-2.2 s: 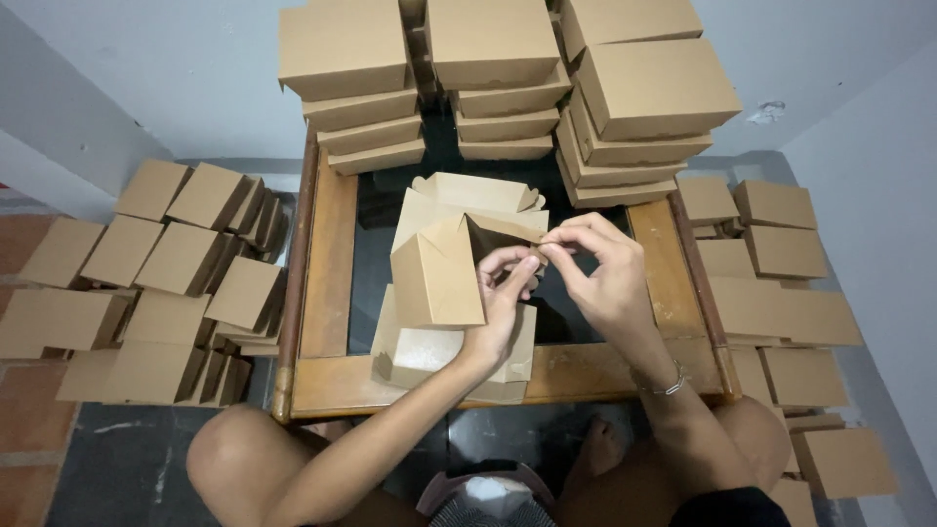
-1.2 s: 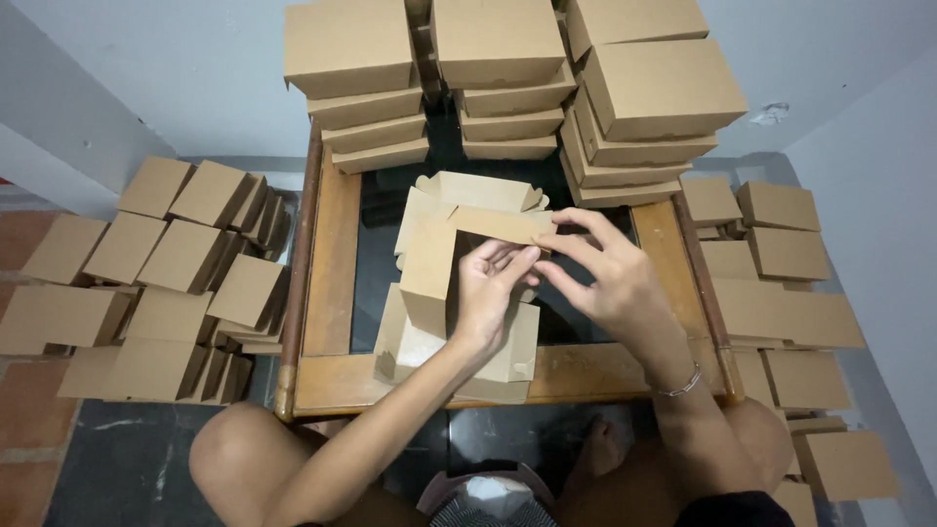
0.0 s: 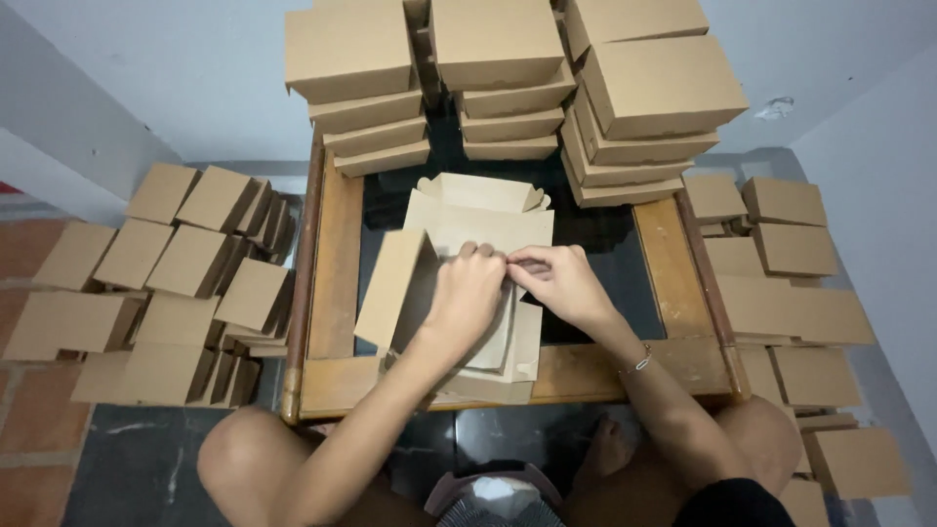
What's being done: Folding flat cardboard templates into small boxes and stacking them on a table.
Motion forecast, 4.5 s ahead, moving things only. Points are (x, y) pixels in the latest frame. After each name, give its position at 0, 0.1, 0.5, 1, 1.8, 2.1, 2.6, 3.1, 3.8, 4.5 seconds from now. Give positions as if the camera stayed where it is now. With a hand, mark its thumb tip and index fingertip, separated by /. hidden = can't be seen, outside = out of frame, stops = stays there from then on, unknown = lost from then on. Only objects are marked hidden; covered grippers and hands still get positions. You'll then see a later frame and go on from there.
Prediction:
small brown cardboard box: (436, 297) (437, 299) (431, 293) (430, 291) (432, 292) (480, 280) (481, 254) (515, 267) (528, 273) (539, 272)
left hand: (492, 277)/(496, 272) (485, 279)/(490, 278) (492, 268)/(493, 267) (480, 271)/(486, 272) (499, 282)/(507, 254) (465, 379)/(466, 240) (466, 269)/(443, 188) (536, 331)/(524, 224) (541, 305)/(532, 250) (556, 320)/(549, 274)
right hand: (511, 269)/(504, 261) (511, 265)/(506, 254) (507, 269)/(504, 260) (504, 274)/(503, 266) (509, 281)/(505, 266) (551, 261)/(541, 245) (539, 252)/(528, 227) (545, 333)/(530, 239) (558, 327)/(540, 239) (564, 342)/(554, 243)

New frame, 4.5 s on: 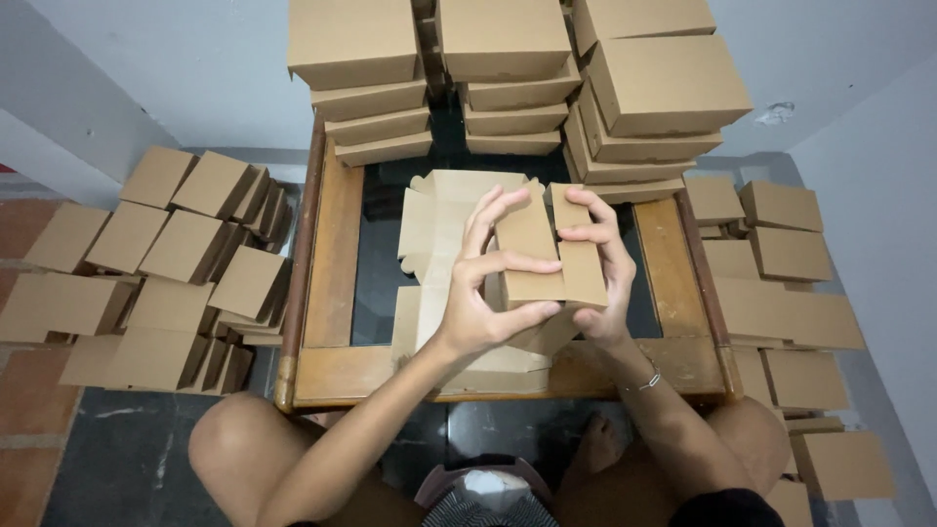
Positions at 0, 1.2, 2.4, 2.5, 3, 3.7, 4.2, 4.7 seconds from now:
small brown cardboard box: (546, 261) (528, 282) (511, 226) (513, 226) (518, 216) (529, 230) (514, 224) (487, 215)
left hand: (563, 309)/(557, 263) (506, 240)/(497, 212) (484, 266)/(486, 187) (484, 257)/(487, 196) (501, 242)/(483, 188) (531, 258)/(495, 158) (510, 236)/(503, 195) (527, 246)/(456, 164)
right hand: (569, 331)/(562, 233) (545, 373)/(545, 261) (525, 271)/(557, 183) (532, 254)/(556, 193) (543, 233)/(565, 172) (536, 255)/(574, 208) (535, 244)/(552, 200) (528, 253)/(546, 200)

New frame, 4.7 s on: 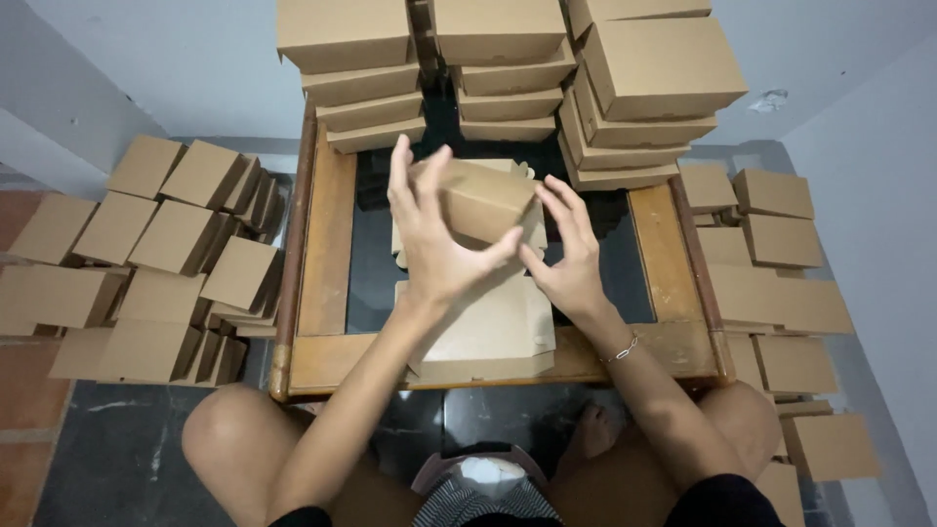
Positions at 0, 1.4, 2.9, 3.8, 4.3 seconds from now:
small brown cardboard box: (480, 202) (521, 200) (650, 214) stops
flat die-cut cardboard box template: (477, 287) (477, 287) (493, 273) (473, 268) (473, 272)
left hand: (521, 232)/(449, 149) (495, 189)/(467, 151) (481, 185)/(481, 137) (441, 182)/(450, 145) (426, 201)/(442, 197)
right hand: (522, 241)/(539, 186) (540, 236)/(570, 184) (553, 251)/(542, 216) (481, 181)/(480, 158) (515, 196)/(491, 195)

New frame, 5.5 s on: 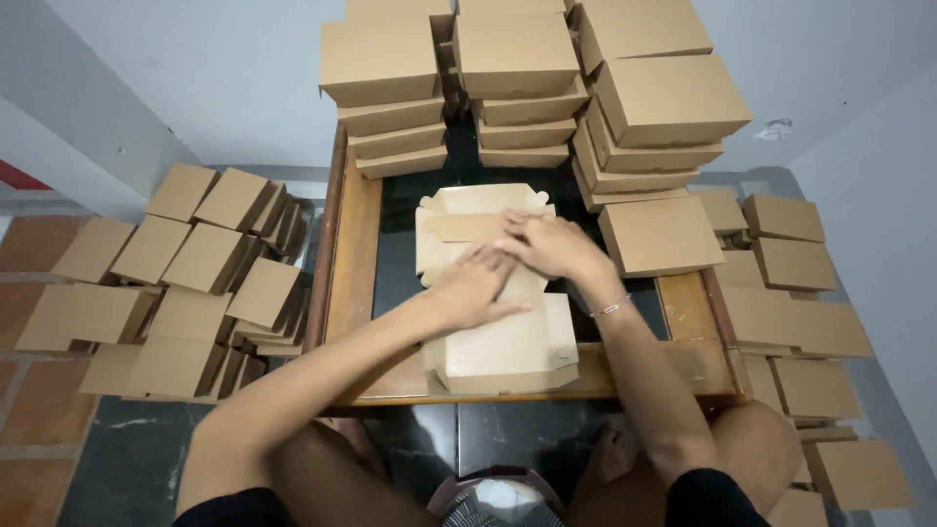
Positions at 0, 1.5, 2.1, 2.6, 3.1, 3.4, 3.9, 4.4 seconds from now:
left hand: (530, 312)/(520, 257) (484, 242)/(483, 211) (486, 238)/(485, 215) (488, 262)/(469, 216) (472, 276)/(445, 215) (509, 277)/(480, 214) (464, 248)/(454, 213) (470, 232)/(463, 215)
right hand: (493, 241)/(497, 225) (493, 285)/(486, 270) (527, 236)/(533, 216) (517, 245)/(529, 215) (501, 244)/(510, 218) (511, 245)/(523, 213) (512, 245)/(525, 212) (521, 232)/(518, 214)

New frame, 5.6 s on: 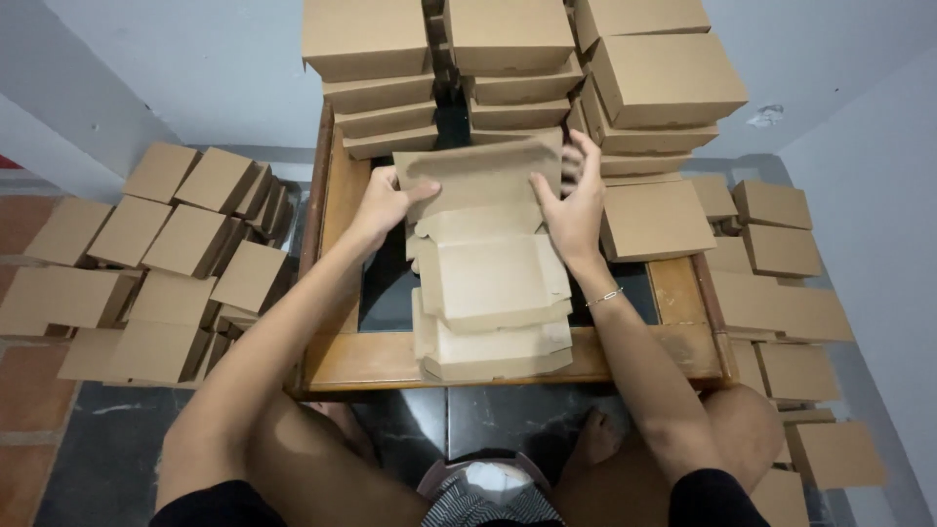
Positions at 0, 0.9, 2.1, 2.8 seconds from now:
flat die-cut cardboard box template: (486, 234) (481, 244) (484, 254) (482, 254)
left hand: (443, 185)/(434, 183) (380, 139)/(445, 177) (489, 251)/(494, 213) (450, 257)/(435, 197)
right hand: (535, 177)/(573, 134) (461, 259)/(467, 223) (484, 237)/(476, 197) (467, 250)/(465, 205)

